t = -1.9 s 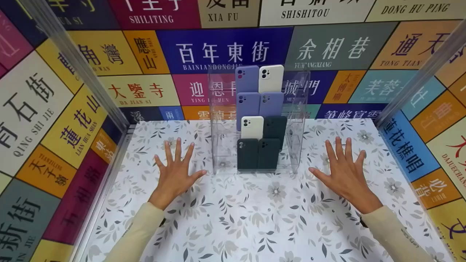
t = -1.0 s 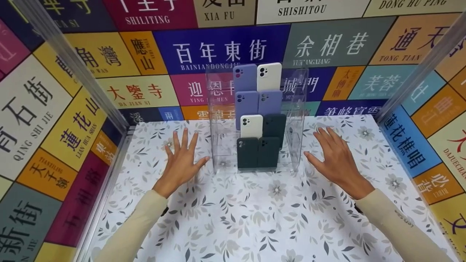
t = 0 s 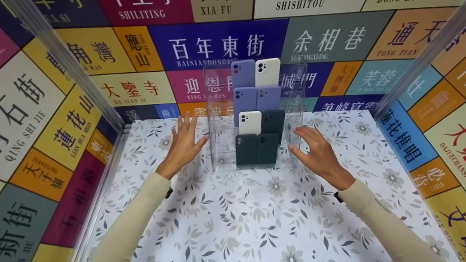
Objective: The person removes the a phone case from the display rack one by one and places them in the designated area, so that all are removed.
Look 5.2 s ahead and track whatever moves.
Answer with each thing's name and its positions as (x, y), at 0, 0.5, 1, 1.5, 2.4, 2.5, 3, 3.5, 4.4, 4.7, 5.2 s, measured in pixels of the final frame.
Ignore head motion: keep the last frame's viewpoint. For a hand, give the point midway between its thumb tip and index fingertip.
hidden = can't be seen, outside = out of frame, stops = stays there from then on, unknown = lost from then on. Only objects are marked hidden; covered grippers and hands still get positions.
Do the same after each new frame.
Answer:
dark green phone case: (267, 148) (267, 148) (267, 148) (267, 148) (267, 149) (267, 149) (269, 149) (276, 143) (263, 162) (258, 167) (248, 174)
left hand: (207, 122) (209, 112) (213, 103) (215, 102) stops
right hand: (296, 137) (292, 138) (289, 138) (284, 137) (281, 136) (281, 136) (282, 137) (291, 132) (277, 148) (272, 152) (261, 157)

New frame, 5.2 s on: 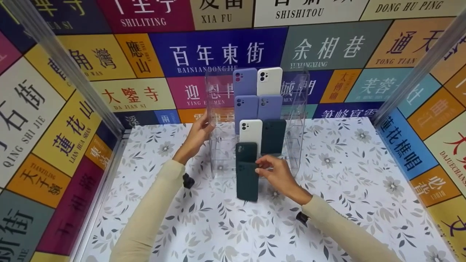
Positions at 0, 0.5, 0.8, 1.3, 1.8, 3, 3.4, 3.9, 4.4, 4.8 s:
dark green phone case: (248, 181) (234, 190) (227, 194) (219, 201) (214, 205) stops
right hand: (260, 164) (246, 170) (239, 173) (231, 180) (225, 183) (232, 183) (243, 184) (252, 182) (260, 171) (263, 161)

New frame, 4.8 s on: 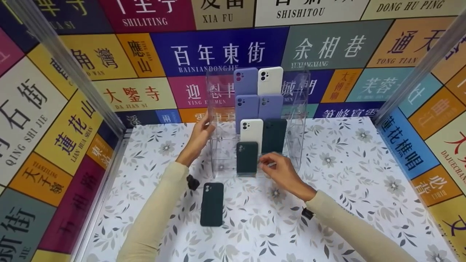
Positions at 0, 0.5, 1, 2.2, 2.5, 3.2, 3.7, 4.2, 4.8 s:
dark green phone case: (247, 157) (247, 157) (246, 157) (249, 158) (250, 160) (251, 170) (249, 176) (247, 181) (242, 187)
right hand: (264, 160) (264, 147) (260, 143) (262, 145) (264, 147) (265, 157) (262, 161) (259, 164) (255, 168)

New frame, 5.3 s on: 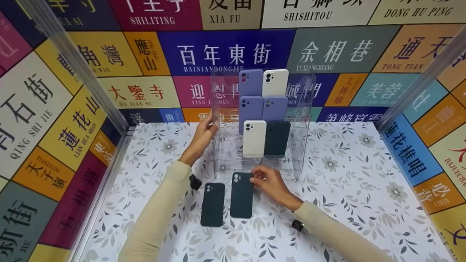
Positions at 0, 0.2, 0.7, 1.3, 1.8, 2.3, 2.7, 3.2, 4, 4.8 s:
dark green phone case: (242, 195) (241, 198) (237, 202) (235, 203) (232, 204) stops
right hand: (255, 174) (254, 177) (250, 180) (247, 181) (244, 182) (245, 182) (254, 179) (264, 176) (276, 169) (287, 159)

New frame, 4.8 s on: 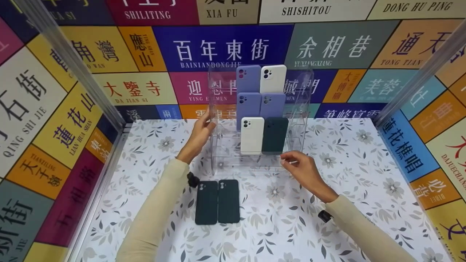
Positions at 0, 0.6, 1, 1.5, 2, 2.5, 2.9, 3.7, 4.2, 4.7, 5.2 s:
dark green phone case: (275, 135) (275, 135) (275, 135) (275, 135) (274, 135) (274, 138) (279, 136) (279, 148) (277, 155) (277, 162) (274, 171)
right hand: (285, 156) (291, 142) (293, 133) (292, 122) (290, 119) (290, 123) (296, 122) (295, 133) (294, 141) (292, 147) (288, 154)

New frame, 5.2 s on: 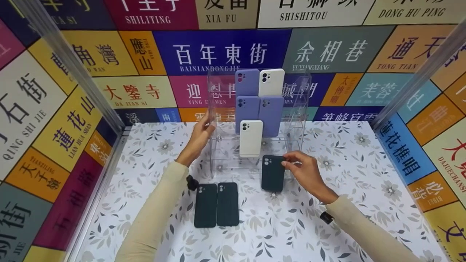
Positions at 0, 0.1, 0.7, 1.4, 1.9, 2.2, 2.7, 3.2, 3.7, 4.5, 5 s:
dark green phone case: (273, 173) (272, 176) (266, 187) (260, 197) (255, 201) (252, 202) (250, 203) stops
right hand: (286, 157) (285, 159) (279, 167) (272, 174) (265, 177) (263, 179) (260, 180) (260, 180) (269, 173) (279, 158) (283, 144)

